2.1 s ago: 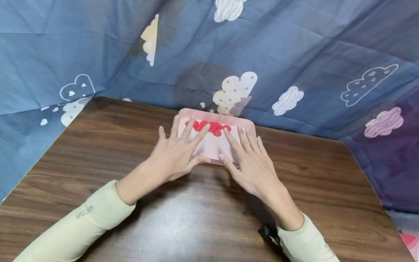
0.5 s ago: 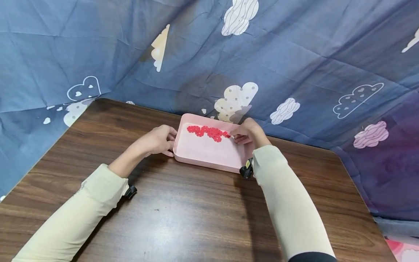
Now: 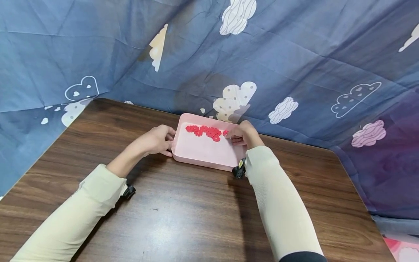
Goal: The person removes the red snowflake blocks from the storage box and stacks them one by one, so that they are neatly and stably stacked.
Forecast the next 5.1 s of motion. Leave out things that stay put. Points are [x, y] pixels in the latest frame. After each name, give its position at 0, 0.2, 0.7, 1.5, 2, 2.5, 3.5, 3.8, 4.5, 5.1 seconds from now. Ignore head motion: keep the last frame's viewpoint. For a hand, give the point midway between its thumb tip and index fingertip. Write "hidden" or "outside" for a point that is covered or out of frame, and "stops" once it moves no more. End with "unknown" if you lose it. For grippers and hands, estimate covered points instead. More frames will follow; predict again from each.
red snowflake block: [226, 133] [225, 133] [229, 136] [246, 137] [263, 141] [265, 152] stops
right hand: [236, 136] [236, 135] [238, 137] [256, 138] [275, 142] [275, 152] [261, 134] [243, 133] [223, 136] [226, 136]

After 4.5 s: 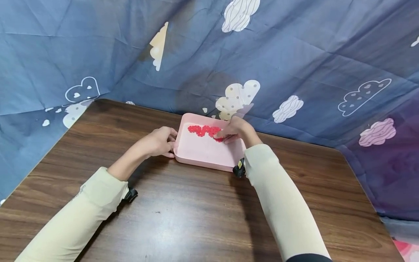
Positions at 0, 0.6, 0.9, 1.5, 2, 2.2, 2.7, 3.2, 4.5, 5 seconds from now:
red snowflake block: [219, 139] [220, 139] [226, 139] [245, 135] [263, 139] [269, 145] [268, 150] [268, 151] hidden hidden
right hand: [226, 136] [229, 136] [235, 137] [254, 134] [273, 139] [279, 145] [279, 151] [277, 151] [230, 131] [226, 134]

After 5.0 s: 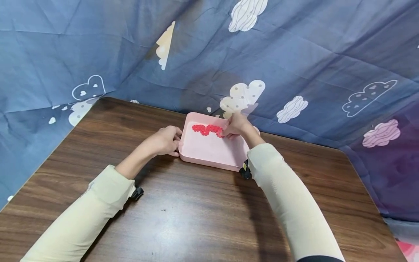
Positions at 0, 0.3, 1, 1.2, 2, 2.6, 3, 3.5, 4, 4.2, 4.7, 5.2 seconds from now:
red snowflake block: [221, 134] [223, 135] [237, 132] [245, 130] [274, 145] [270, 149] stops
right hand: [230, 133] [232, 134] [246, 130] [252, 130] [282, 144] [280, 148] [276, 147] [278, 141] [261, 129] [248, 128] [228, 132] [230, 137]

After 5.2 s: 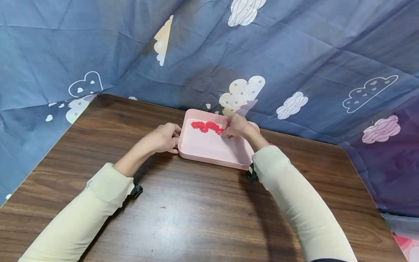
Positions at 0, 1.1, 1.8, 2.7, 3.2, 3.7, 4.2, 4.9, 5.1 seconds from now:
red snowflake block: [220, 132] [236, 132] [263, 132] [273, 145] stops
right hand: [230, 134] [245, 131] [272, 131] [282, 144] [282, 145] [281, 140] [259, 126] [223, 128] [219, 130]

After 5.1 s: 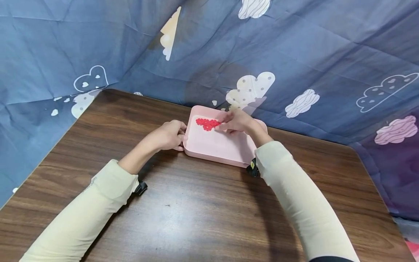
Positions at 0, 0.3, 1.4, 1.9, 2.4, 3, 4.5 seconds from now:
red snowflake block: [217, 124] [218, 129] [230, 122] [249, 122] [270, 127] [280, 140] [279, 145]
right hand: [225, 128] [228, 130] [240, 123] [258, 122] [278, 126] [288, 138] [282, 134]

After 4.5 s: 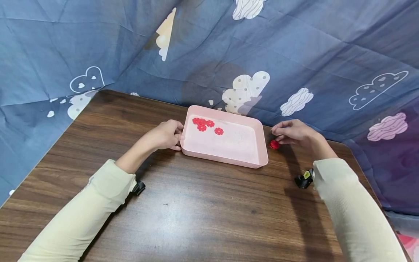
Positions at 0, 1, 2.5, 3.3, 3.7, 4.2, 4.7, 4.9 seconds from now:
red snowflake block: [219, 131] [219, 131] [219, 130] [239, 126] [254, 126] [277, 135] [276, 142] [274, 141]
right hand: [278, 133] [231, 132] [226, 130] [248, 124] [262, 124] [284, 133] [286, 140] [284, 141]

